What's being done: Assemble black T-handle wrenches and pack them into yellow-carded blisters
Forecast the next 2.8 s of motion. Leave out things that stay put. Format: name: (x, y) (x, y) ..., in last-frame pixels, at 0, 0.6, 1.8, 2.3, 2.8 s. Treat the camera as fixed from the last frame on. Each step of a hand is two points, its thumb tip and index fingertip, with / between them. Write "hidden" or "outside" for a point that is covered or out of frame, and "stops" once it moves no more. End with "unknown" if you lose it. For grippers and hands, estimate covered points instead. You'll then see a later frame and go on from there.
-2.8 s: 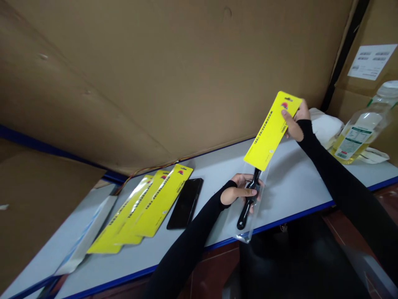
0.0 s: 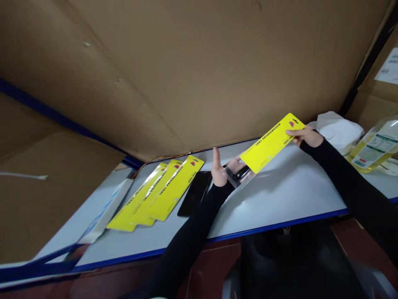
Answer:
yellow backing card: (272, 144) (268, 144) (264, 156) (261, 158) (259, 178)
clear plastic blister: (242, 194) (231, 163) hidden hidden hidden
right hand: (284, 136)/(285, 131) (287, 137)/(287, 141) (276, 150)/(282, 152) (272, 158)/(282, 153) (268, 154)/(272, 147)

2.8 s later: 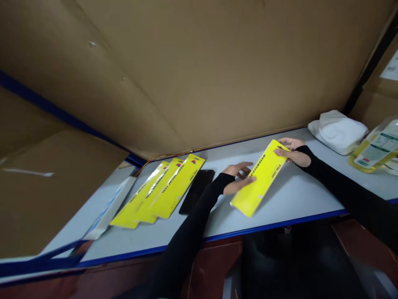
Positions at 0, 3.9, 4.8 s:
yellow backing card: (261, 178) (278, 137) (278, 137)
yellow backing card: (178, 186) (176, 167) (296, 133)
left hand: (255, 178)/(254, 165) (191, 157)/(183, 157) (238, 176)/(236, 173)
right hand: (270, 154)/(274, 147) (263, 180)/(264, 171) (306, 118)/(309, 120)

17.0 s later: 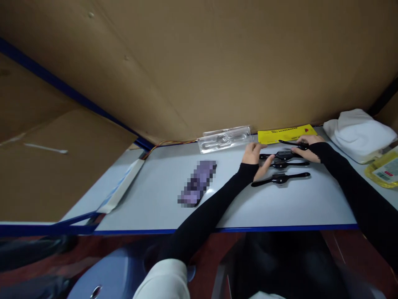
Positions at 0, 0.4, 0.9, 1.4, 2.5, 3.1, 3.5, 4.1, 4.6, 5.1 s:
black T-handle wrench: (302, 145) (304, 148) (304, 144) (270, 151) (260, 155) (259, 155) (263, 161) (259, 156) stops
right hand: (292, 149)/(296, 146) (292, 152)/(298, 150) (291, 147)/(297, 145) (256, 148)/(261, 141) (264, 154)/(260, 144) (263, 156)/(262, 158) (266, 158)/(264, 157) (269, 155)/(265, 156) (269, 158)/(266, 160) (270, 157)/(266, 165)

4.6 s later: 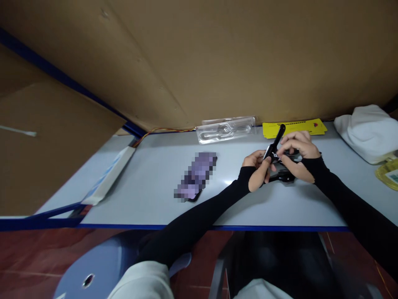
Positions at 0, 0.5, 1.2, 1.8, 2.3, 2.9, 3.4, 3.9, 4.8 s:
right hand: (279, 154)/(275, 156) (280, 154)/(275, 162) (278, 156)/(272, 154) (279, 156)/(274, 157) (279, 156)/(273, 157) (282, 152)/(273, 153) (280, 155)/(272, 162) (278, 155)/(271, 155) (269, 155)/(272, 142)

